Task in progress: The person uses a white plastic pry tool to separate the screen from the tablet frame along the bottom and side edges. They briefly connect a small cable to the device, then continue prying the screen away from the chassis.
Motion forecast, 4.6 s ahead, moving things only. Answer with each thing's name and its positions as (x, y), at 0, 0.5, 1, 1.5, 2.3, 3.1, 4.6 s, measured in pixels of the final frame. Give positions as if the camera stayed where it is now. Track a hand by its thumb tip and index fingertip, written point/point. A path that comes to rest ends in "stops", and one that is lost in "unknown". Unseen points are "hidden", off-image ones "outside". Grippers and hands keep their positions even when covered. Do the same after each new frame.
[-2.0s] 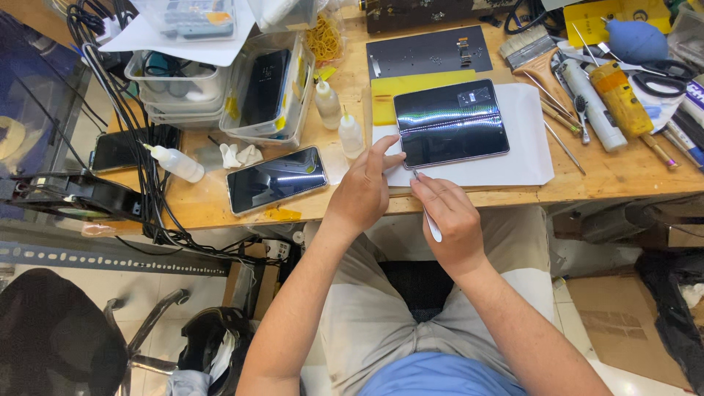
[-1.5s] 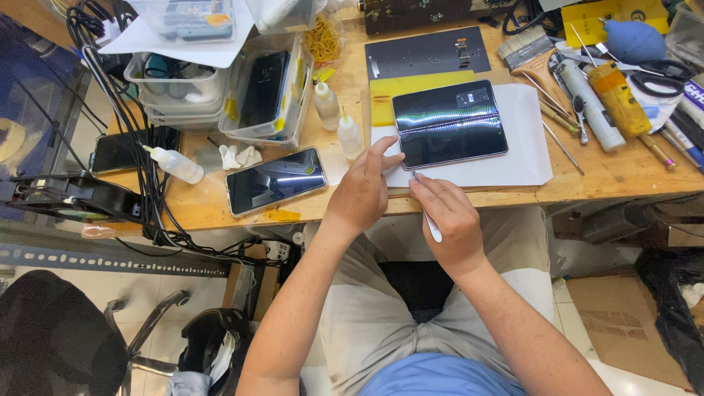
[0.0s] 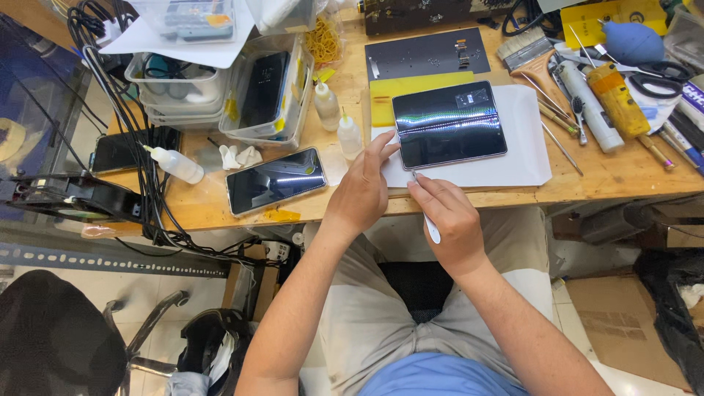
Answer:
left hand: (374, 169)/(389, 131) (377, 170)/(393, 133) (378, 171)/(393, 134) (377, 170)/(392, 133) (377, 171)/(393, 133) (406, 170)/(413, 145) (409, 169)/(416, 146)

